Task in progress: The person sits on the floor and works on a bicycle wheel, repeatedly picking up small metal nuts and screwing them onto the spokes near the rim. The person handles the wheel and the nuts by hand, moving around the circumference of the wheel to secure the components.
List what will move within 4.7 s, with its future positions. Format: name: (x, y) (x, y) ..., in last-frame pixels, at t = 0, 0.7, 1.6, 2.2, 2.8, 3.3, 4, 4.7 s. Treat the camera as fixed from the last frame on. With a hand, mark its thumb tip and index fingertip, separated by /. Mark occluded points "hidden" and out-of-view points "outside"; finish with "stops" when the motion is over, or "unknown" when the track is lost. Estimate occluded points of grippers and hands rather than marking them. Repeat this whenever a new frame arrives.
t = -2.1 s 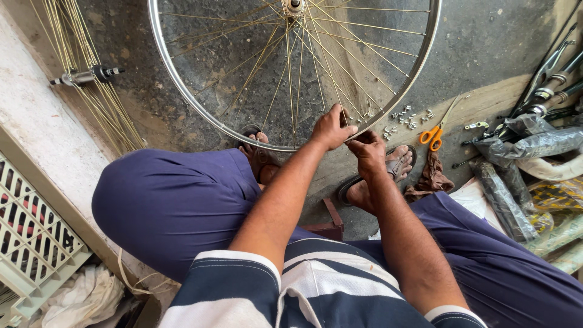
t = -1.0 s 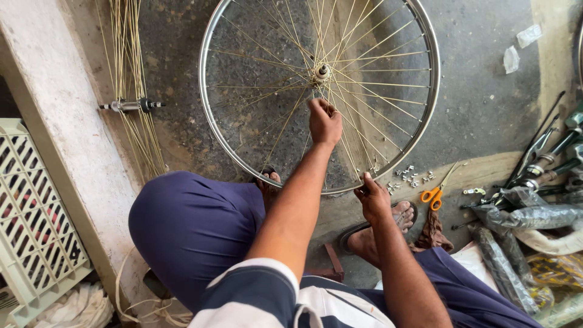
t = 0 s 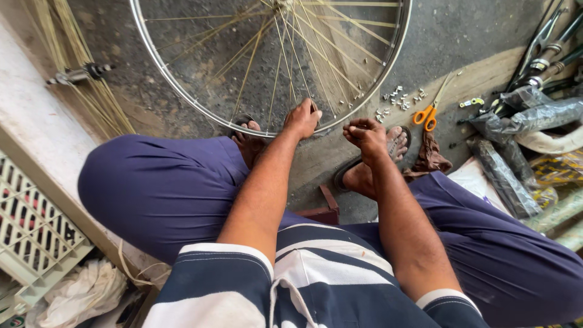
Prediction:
left hand: (321, 112)/(311, 107) (332, 107)/(324, 103) (333, 113)/(325, 102) (335, 113)/(325, 100) (339, 108)/(328, 94) (342, 110)/(330, 93) (339, 112)/(326, 97) (341, 109)/(325, 89)
right hand: (351, 127)/(352, 122) (333, 125)/(334, 122) (347, 118)/(342, 116) (334, 142)/(334, 139) (332, 137)/(336, 136) (343, 125)/(342, 121) stops

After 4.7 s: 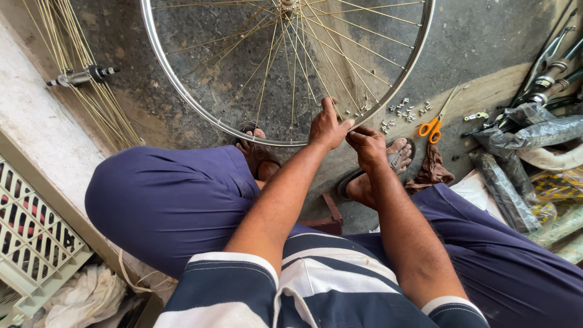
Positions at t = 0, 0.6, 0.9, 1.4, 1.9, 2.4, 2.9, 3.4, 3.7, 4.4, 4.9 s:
silver bicycle wheel with gold spokes: (287, 41) (293, 42) (289, 44) (284, 49) (283, 49) (300, 33) (303, 14) (306, 25) (297, 26) (292, 12) (295, 2)
left hand: (350, 120)/(334, 100) (319, 110)/(311, 102) (326, 118)/(321, 118) (339, 117)/(335, 112) (339, 117)/(336, 112) (347, 119)/(341, 105) (343, 122)/(333, 110) (345, 122)/(337, 107) (342, 124)/(334, 111) (344, 124)/(336, 112) (319, 67)/(307, 57)
right hand: (352, 132)/(350, 128) (355, 132)/(354, 127) (360, 128)/(360, 121) (346, 133)/(354, 131) (343, 130)/(353, 129) (343, 132)/(348, 127) (340, 136)/(341, 133) (342, 136)/(344, 134) (338, 137)/(339, 135) (340, 137)/(340, 133) (355, 118)/(359, 121)

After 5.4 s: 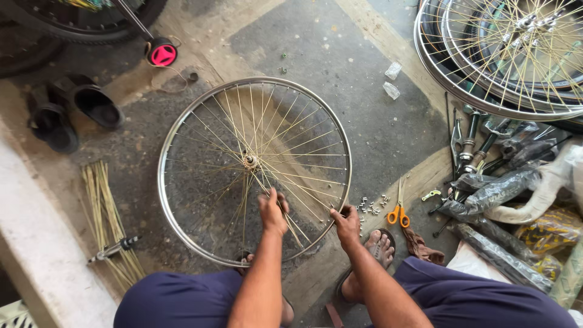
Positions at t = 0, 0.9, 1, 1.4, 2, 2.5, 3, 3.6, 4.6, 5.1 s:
silver bicycle wheel with gold spokes: (253, 168) (267, 181) (265, 179) (253, 170) (258, 177) (254, 183) (250, 194) (246, 186) (248, 187) (254, 193)
left hand: (272, 190)/(272, 193) (284, 247)/(282, 242) (293, 242)/(287, 239) (300, 237)/(290, 231) (310, 236)/(304, 232) (321, 239)/(314, 238) (318, 228)/(313, 228) (319, 227)/(314, 226) (323, 226)/(317, 224) (322, 227)/(318, 225)
right hand: (332, 209)/(338, 206) (331, 232)/(343, 214) (330, 232)/(339, 216) (338, 246)/(344, 226) (358, 232)/(359, 224) (362, 231)/(354, 211) (354, 230)/(353, 226) (358, 228)/(358, 225) (355, 224)/(357, 219) (335, 241)/(334, 236)

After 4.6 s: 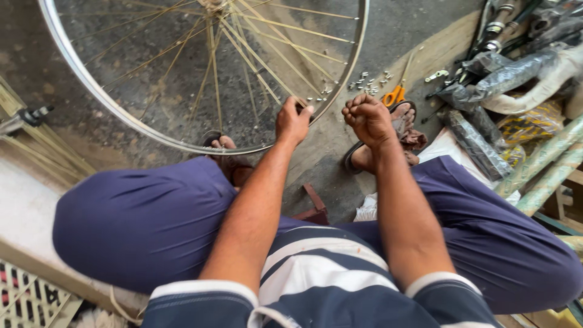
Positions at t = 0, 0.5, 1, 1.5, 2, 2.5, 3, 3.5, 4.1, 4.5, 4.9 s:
silver bicycle wheel with gold spokes: (210, 42) (220, 53) (222, 56) (221, 54) (217, 54) (217, 54) (216, 51) (219, 49) (218, 50) (224, 50) (220, 53)
left hand: (311, 108)/(304, 104) (310, 108)/(305, 105) (309, 111)/(304, 108) (312, 114)/(305, 103) (309, 113)/(293, 104) (309, 110)/(297, 95) (312, 110)/(293, 95) (311, 110)/(294, 99) (313, 110)/(292, 101) (297, 109)/(279, 92) (305, 110)/(298, 105)
right hand: (354, 109)/(358, 103) (323, 125)/(322, 120) (315, 125)/(324, 122) (314, 122)/(315, 115) (325, 128)/(320, 120) (334, 121)/(329, 114) (327, 122)/(330, 117) (316, 127)/(314, 121) (316, 125)/(314, 121) (335, 107)/(334, 99) (322, 121)/(324, 116)

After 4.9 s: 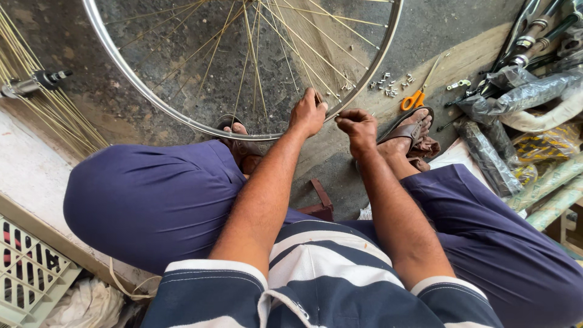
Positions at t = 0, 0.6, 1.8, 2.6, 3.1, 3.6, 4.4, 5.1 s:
silver bicycle wheel with gold spokes: (246, 36) (246, 42) (240, 37) (240, 33) (228, 36) (260, 2) outside (260, 2)
left hand: (324, 105)/(317, 99) (325, 104)/(320, 99) (326, 107)/(319, 94) (330, 106)/(316, 92) (321, 108)/(308, 97) (330, 116)/(319, 102) (252, 32)/(244, 33) (262, 95)/(256, 87)
right hand: (339, 119)/(341, 114) (329, 119)/(337, 117) (377, 115)/(382, 114) (392, 103)/(394, 106) (379, 102)/(385, 101) (375, 110)/(378, 107) (333, 116)/(332, 114) (338, 115)/(338, 110)

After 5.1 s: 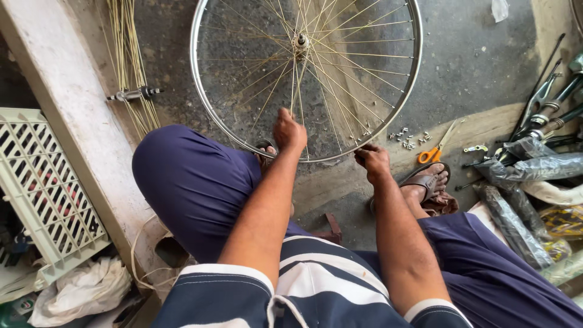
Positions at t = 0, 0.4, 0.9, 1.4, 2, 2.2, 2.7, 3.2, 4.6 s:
silver bicycle wheel with gold spokes: (304, 55) (303, 65) (297, 77) (297, 80) (293, 77) (296, 76) stops
left hand: (296, 119)/(292, 113) (330, 148)/(322, 142) (345, 132)/(338, 128) (345, 131)/(340, 129) (341, 138)/(337, 128) (344, 137)/(339, 127) stops
right hand: (358, 149)/(358, 145) (359, 150)/(358, 147) (349, 147)/(356, 145) (349, 145)/(358, 143) (343, 144)/(348, 140) stops

